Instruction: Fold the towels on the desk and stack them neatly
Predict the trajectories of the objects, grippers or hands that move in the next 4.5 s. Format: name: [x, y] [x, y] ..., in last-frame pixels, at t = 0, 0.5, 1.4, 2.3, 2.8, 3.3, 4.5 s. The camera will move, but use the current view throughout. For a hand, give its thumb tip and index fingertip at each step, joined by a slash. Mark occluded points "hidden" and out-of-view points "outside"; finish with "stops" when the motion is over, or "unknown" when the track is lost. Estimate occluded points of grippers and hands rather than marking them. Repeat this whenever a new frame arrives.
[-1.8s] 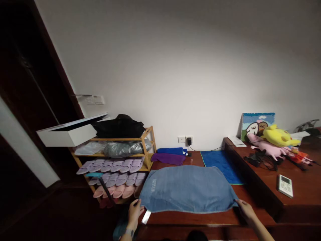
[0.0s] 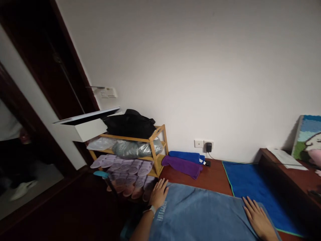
right hand: [245, 212]/[243, 200] [213, 197]/[213, 187] [241, 204]/[241, 194] [210, 198]/[210, 187] [242, 216]/[240, 204] [258, 223]/[256, 212] [260, 219]/[261, 209]

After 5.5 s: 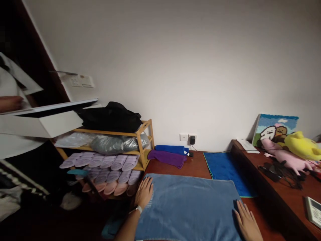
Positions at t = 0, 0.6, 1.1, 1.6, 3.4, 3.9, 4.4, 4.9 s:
gray-blue towel: [190, 206] [190, 206] [190, 206] [190, 206] [164, 211] [160, 210] [156, 209] [164, 218]
left hand: [152, 185]/[154, 179] [151, 215]/[153, 201] [151, 212]/[152, 200] [143, 220]/[146, 206] [126, 240]/outside unknown
right hand: [235, 214]/[236, 203] [207, 220]/[205, 206] [239, 223]/[236, 209] [238, 229]/[232, 214] [155, 170]/[152, 169] [147, 178]/[144, 177] [148, 175]/[146, 173] [201, 182]/[197, 174]

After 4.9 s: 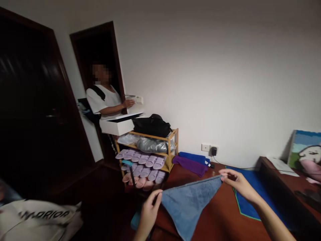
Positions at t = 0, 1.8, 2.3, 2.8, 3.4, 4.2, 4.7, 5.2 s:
gray-blue towel: [190, 204] [210, 209] [203, 214] [205, 215] [204, 210] stops
left hand: [161, 194]/[162, 192] [182, 190]/[180, 192] [169, 205]/[171, 203] [177, 216]/[180, 214] [195, 205]/[197, 195] [215, 196]/[215, 188] [192, 182]/[192, 177] [207, 183]/[207, 175]
right hand: [221, 178]/[218, 173] [215, 164]/[213, 165] [228, 220]/[227, 210] [226, 205]/[226, 198] [224, 198]/[223, 190] [223, 197]/[226, 191] [221, 194]/[225, 188] [221, 192]/[224, 186]

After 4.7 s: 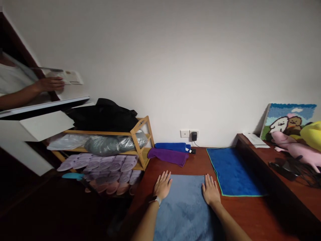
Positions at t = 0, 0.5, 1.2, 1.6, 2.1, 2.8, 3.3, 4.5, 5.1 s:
left hand: [171, 180]/[171, 172] [188, 178]/[188, 168] [169, 178]/[166, 171] [193, 192]/[194, 180] [168, 195]/[167, 184] [172, 199]/[171, 188] [172, 223]/[169, 206] [165, 233]/[163, 216] unknown
right hand: [203, 185]/[206, 176] [203, 183]/[206, 174] [203, 183]/[207, 175] [203, 183]/[207, 175] [203, 183]/[207, 175] [208, 215]/[210, 201] [209, 215]/[211, 201] [207, 230]/[210, 212] [207, 228]/[210, 211]

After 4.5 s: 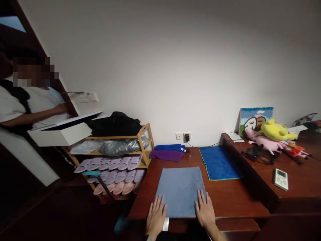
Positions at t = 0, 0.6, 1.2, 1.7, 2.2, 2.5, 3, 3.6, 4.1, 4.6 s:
right hand: [196, 202]/[199, 191] [196, 201]/[199, 190] [196, 203]/[199, 192] [194, 195]/[197, 187] [194, 174]/[196, 168] [195, 175]/[196, 169] unknown

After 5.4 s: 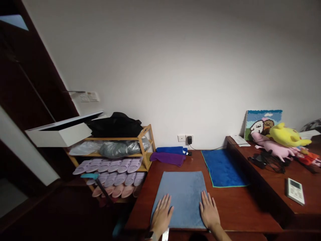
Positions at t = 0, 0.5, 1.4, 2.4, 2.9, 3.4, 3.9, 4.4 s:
gray-blue towel: [183, 197] [181, 198] [204, 225] [216, 163] [219, 168] stops
purple towel: [168, 158] [168, 158] [168, 158] [168, 158] [168, 158] [168, 158] [168, 168] [168, 200]
left hand: [172, 208]/[173, 196] [155, 232]/[160, 218] [170, 207]/[171, 209] [203, 176]/[206, 178] [182, 186]/[184, 181] [154, 190]/[155, 185] [153, 191]/[155, 186] [169, 221]/[168, 217]
right hand: [200, 203]/[201, 193] [204, 226]/[199, 215] [253, 215]/[245, 209] [238, 172]/[236, 172] unknown

